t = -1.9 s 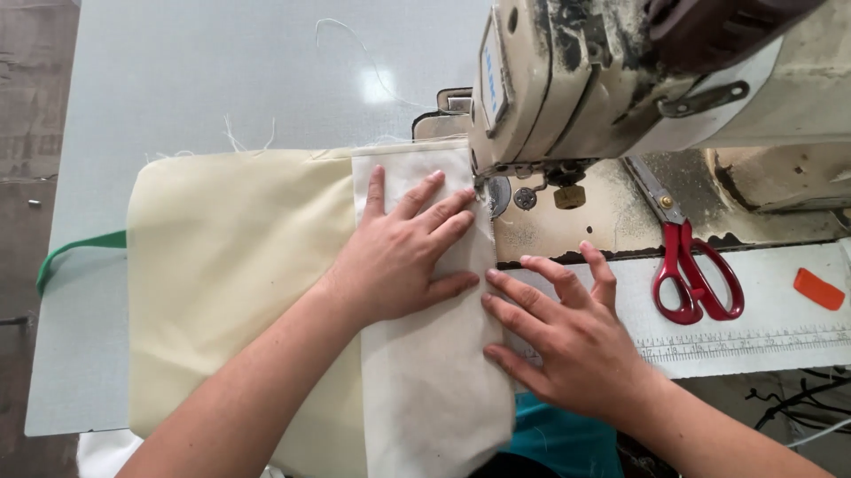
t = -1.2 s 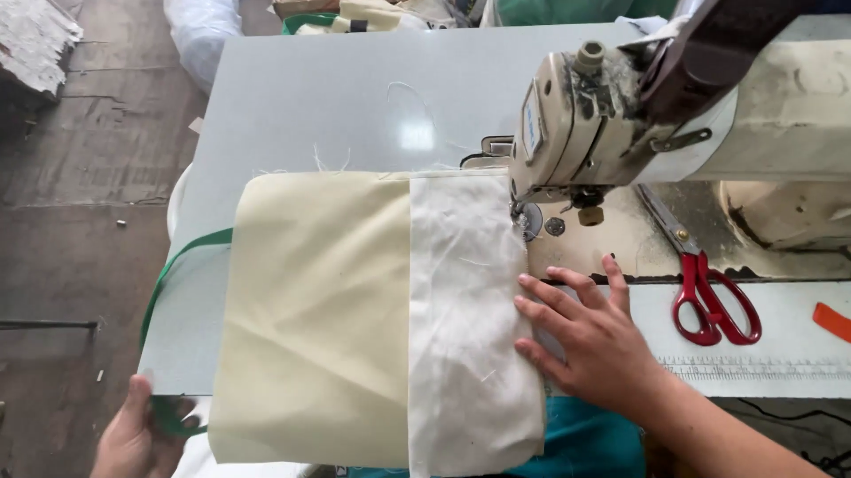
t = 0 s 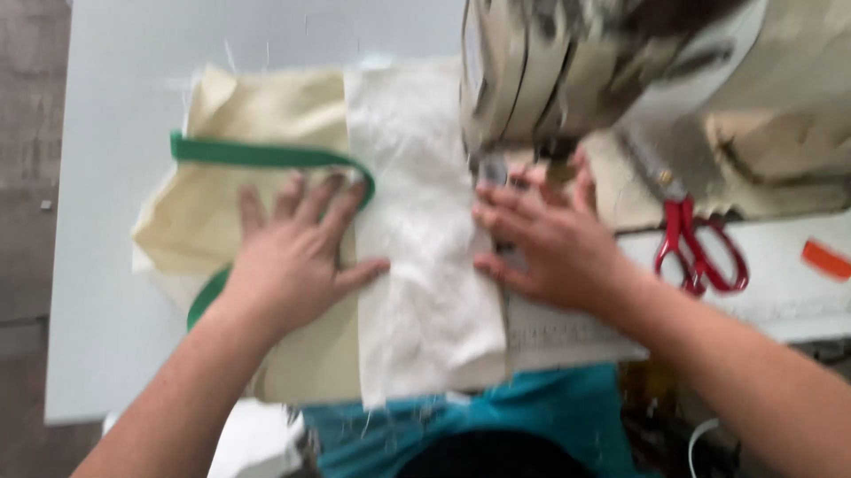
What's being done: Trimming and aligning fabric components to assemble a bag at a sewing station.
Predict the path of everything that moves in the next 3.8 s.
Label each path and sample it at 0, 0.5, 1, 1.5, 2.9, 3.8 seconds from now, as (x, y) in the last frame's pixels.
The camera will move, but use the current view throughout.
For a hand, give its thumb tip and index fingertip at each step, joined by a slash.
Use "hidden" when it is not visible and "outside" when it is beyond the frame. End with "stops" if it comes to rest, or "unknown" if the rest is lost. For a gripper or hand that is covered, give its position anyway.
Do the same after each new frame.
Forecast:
cream and white fabric bag with green strap: (326, 232) (328, 238) (328, 246) (327, 245) (322, 257) (311, 214)
left hand: (386, 262)/(362, 179) (465, 386)/(458, 383) (445, 365)/(444, 363) (466, 396)/(459, 394) (473, 347)/(474, 321) (481, 319)/(464, 247)
right hand: (480, 263)/(473, 210) (554, 371)/(547, 362) (529, 371)/(515, 351) (521, 394)/(523, 389) (516, 421)/(522, 408) (501, 374)/(501, 362)

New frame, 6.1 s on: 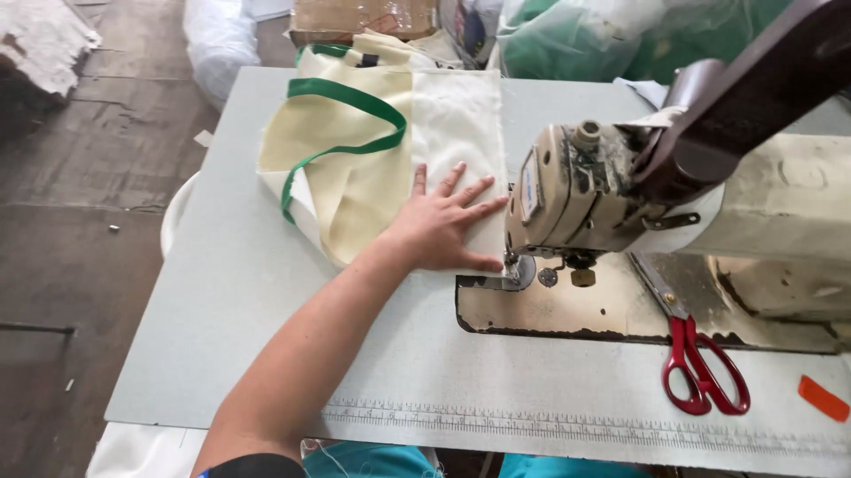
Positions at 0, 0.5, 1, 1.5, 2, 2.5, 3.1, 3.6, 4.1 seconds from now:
cream and white fabric bag with green strap: (388, 166) (388, 168) (368, 192) (369, 388) (371, 407) (364, 390) stops
left hand: (503, 276)/(504, 203) (502, 272)/(502, 202) (359, 267)/(328, 218) (356, 379)/(322, 299) (442, 314)/(436, 328) (461, 345)/(466, 343) (458, 340)/(452, 346) (457, 342)/(452, 348) (485, 371)/(467, 372)

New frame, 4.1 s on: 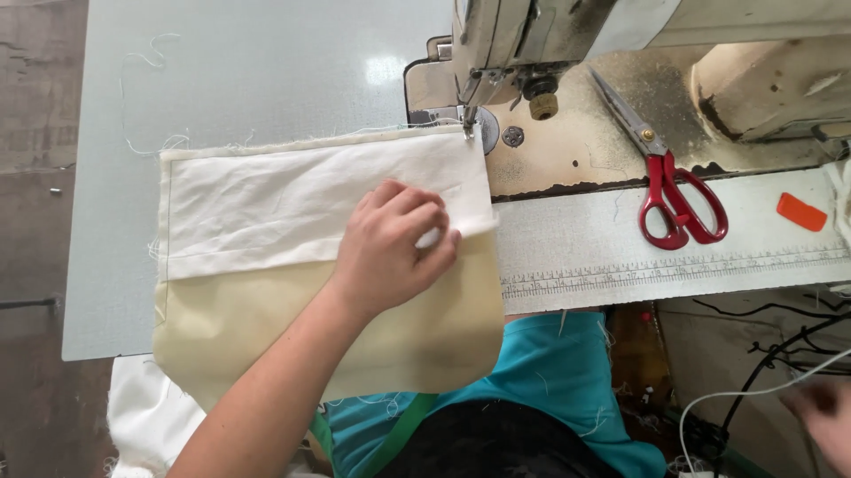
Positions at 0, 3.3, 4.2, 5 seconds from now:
cream and white fabric bag with green strap: (326, 266) (277, 288) (327, 350) (321, 338)
red-handled scissors: (661, 166) (661, 166) (548, 347) (542, 357)
left hand: (454, 231)/(436, 236) (384, 190)/(336, 133) (443, 276)/(374, 181) (459, 306)/(374, 205)
right hand: (762, 362)/(770, 358) (671, 213)/(682, 180) (558, 401)/(568, 409) (537, 420)/(536, 397)

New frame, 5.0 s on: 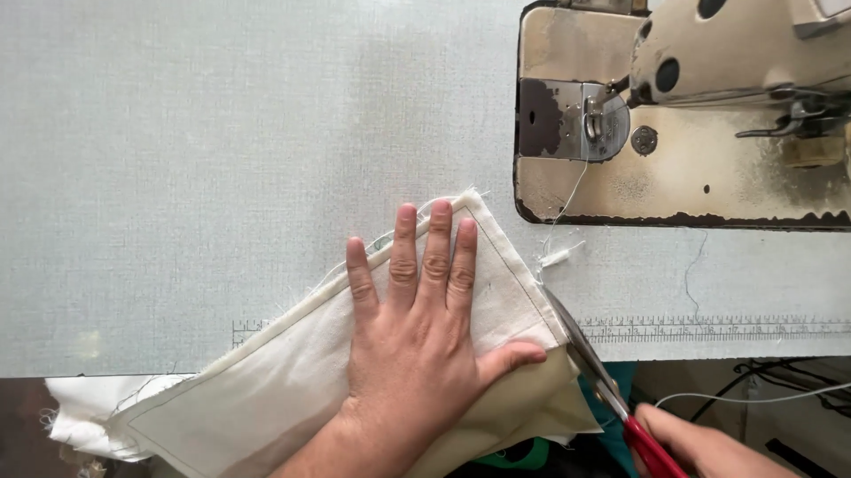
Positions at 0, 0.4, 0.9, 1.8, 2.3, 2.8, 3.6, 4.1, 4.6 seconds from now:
cream and white fabric bag with green strap: (379, 392) (375, 384) (376, 376) (374, 377) (375, 376) (227, 305) (212, 187) (227, 205) hidden
red-handled scissors: (628, 422) (597, 378) (596, 360) (588, 350) (569, 321) (756, 264) (787, 211) (827, 161) (827, 161)
left hand: (551, 361)/(467, 220) (551, 362)/(463, 221) (550, 358)/(458, 221) (549, 351)/(457, 220) (544, 348)/(454, 219) (358, 179)/(273, 37) (417, 148)/(350, 2) outside/(10, 412) unknown
right hand: outside/(584, 437) (587, 451)/(601, 435) (567, 441)/(616, 412) (547, 423)/(625, 411) (534, 397)/(604, 385) (713, 308)/(740, 325) (723, 84)/(738, 53) (482, 369)/(389, 358) outside

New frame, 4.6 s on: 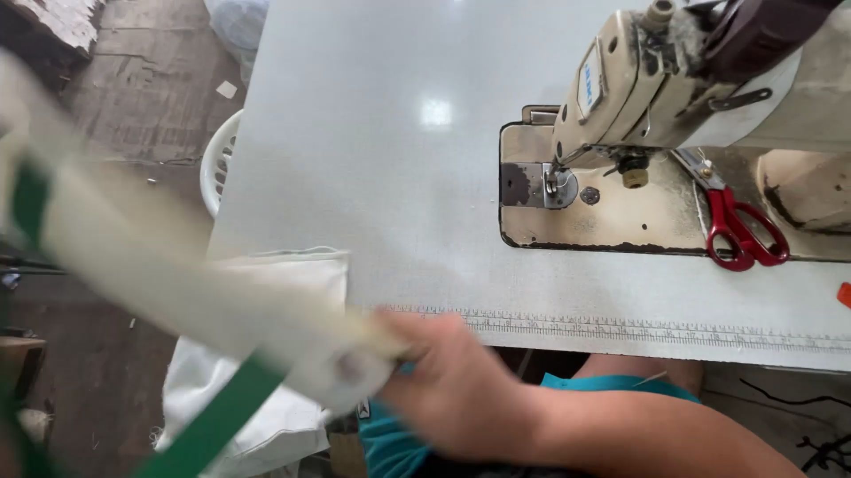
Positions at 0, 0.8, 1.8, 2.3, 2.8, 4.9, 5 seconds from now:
cream and white fabric bag with green strap: (173, 292) (380, 282) (389, 248) (391, 245) (426, 256) (414, 249) (416, 247)
right hand: (364, 374)/(346, 367) (498, 361)/(490, 315) (505, 276)/(492, 219) (510, 289)/(514, 218) (542, 296)/(556, 221) outside/(811, 313) (670, 406)/(628, 395)

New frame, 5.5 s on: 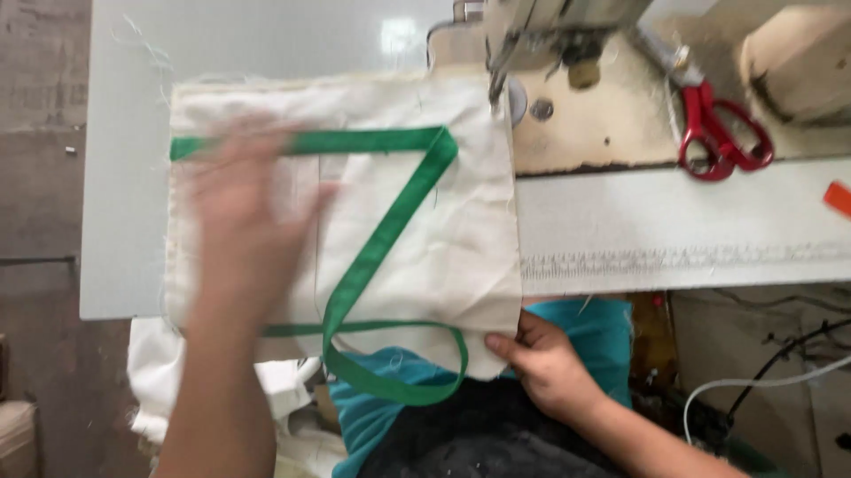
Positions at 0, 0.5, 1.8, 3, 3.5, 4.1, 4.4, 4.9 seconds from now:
cream and white fabric bag with green strap: (343, 226) (338, 233) (327, 154) (344, 186) (351, 162) (338, 160) (334, 156) (334, 115)
red-handled scissors: (698, 96) (698, 96) (698, 96) hidden (742, 93) (712, 92) stops
left hand: (335, 190)/(311, 125) (339, 235)/(253, 170) (493, 163)/(479, 88) outside (335, 19)/outside (477, 276)/(465, 264) (497, 258)/(491, 170) (501, 236)/(492, 120)
right hand: (490, 340)/(479, 320) (486, 358)/(470, 349) (500, 235)/(506, 180) unknown

